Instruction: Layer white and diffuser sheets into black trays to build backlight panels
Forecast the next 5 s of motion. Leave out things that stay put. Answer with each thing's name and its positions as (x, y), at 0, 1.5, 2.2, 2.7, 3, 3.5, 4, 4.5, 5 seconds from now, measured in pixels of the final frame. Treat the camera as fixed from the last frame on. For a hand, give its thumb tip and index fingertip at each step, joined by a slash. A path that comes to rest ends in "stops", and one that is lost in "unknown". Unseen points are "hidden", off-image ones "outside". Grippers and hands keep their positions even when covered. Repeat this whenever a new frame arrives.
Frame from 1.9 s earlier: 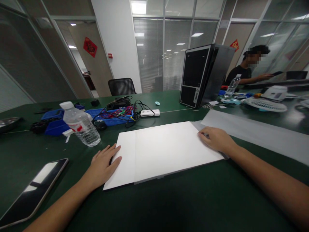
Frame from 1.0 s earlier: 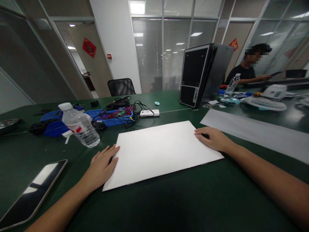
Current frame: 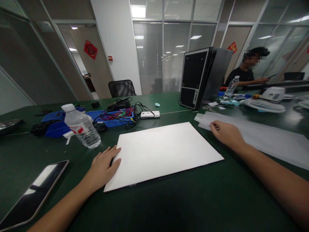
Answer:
translucent diffuser sheet: (251, 136) (185, 151) (169, 152) (164, 152) (163, 152) (162, 152) (162, 152) hidden hidden
translucent diffuser sheet: hidden (253, 134) (253, 134) (253, 134) (253, 134) (253, 134) (245, 135) (235, 137) (218, 137)
right hand: (211, 126)/(211, 126) (204, 131)/(204, 133) (190, 141)/(188, 138) (193, 137)/(190, 135) (195, 136)/(193, 136) (206, 131)/(205, 127) unknown

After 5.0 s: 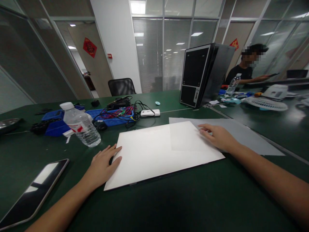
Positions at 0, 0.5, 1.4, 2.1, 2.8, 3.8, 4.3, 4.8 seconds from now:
translucent diffuser sheet: (220, 135) (205, 137) (183, 145) (168, 155) (163, 152) stops
right hand: (202, 132)/(199, 129) (199, 134)/(199, 132) (204, 132)/(205, 131) (190, 140)/(193, 138) (192, 149)/(185, 141) (194, 151)/(185, 141) (194, 152)/(185, 143) (192, 177)/(175, 154)

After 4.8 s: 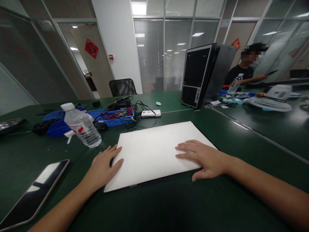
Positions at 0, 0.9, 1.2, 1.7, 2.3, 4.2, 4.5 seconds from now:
black tray: hidden hidden (166, 157) (165, 149) (164, 148) hidden (200, 152)
opaque white sheet: (162, 151) (163, 149) (163, 146) (163, 142) (163, 143) hidden (275, 144)
translucent diffuser sheet: (162, 151) (163, 150) (163, 147) (163, 142) (163, 143) hidden (272, 132)
left hand: (122, 159)/(121, 148) (118, 154)/(119, 147) (111, 159)/(118, 147) (119, 159)/(121, 146) (119, 158)/(123, 147) (119, 156)/(117, 146) (115, 150)/(118, 145)
right hand: (194, 180)/(177, 156) (190, 171)/(179, 171) (192, 175)/(183, 175) (198, 165)/(189, 165) (195, 152)/(193, 153) unknown

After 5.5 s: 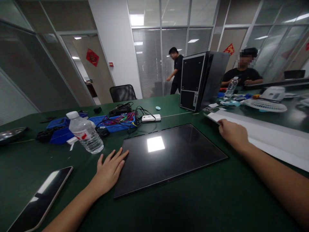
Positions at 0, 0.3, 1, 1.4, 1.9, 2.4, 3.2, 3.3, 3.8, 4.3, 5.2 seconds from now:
opaque white sheet: (261, 142) (261, 141) (262, 138) (259, 128) (197, 142) (194, 143) (169, 156) (167, 156) (166, 159) stops
translucent diffuser sheet: (266, 132) (266, 132) (266, 132) (266, 132) (266, 132) (266, 132) (266, 132) (266, 132) (266, 132) (262, 132) (219, 137)
right hand: (221, 125)/(221, 123) (233, 120)/(233, 117) (224, 125)/(225, 123) (243, 120)/(246, 116) (188, 161)/(179, 154) (199, 140)/(196, 140) (196, 142)/(190, 139) (202, 135)/(199, 133) (205, 133)/(202, 134) (233, 130)/(236, 129) (202, 146)/(200, 146)

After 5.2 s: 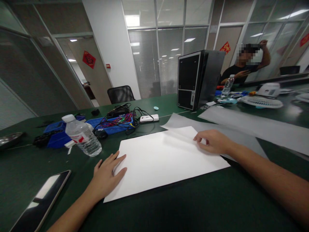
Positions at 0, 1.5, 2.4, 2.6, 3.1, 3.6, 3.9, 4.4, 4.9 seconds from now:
translucent diffuser sheet: (258, 128) (258, 128) (258, 128) (258, 127) (253, 132) (251, 132) (251, 133) (251, 135) (251, 136)
translucent diffuser sheet: (215, 135) (165, 156) (163, 159) stops
right hand: (199, 145)/(197, 144) (187, 157)/(179, 147) (206, 131)/(202, 120) (223, 127)/(229, 125) (224, 126)/(223, 125) (218, 127)/(221, 126) (222, 126)/(221, 122) (213, 127)/(215, 126) (218, 126)/(214, 122)

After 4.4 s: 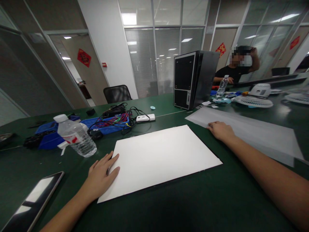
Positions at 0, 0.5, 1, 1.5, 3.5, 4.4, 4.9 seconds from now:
translucent diffuser sheet: hidden hidden (245, 130) (245, 130) (245, 130) (245, 133) (214, 142)
translucent diffuser sheet: (241, 133) (242, 135) (192, 137) (179, 145) (160, 155) (160, 155) hidden
left hand: (116, 166)/(117, 156) (117, 166)/(118, 155) (116, 166)/(118, 156) (117, 166)/(118, 155) (118, 168)/(118, 156) (118, 166)/(121, 151) unknown
right hand: (207, 126)/(209, 125) (211, 125)/(207, 121) (185, 144)/(175, 143) (190, 136)/(187, 135) outside (206, 127)/(208, 127) (186, 137)/(185, 134)

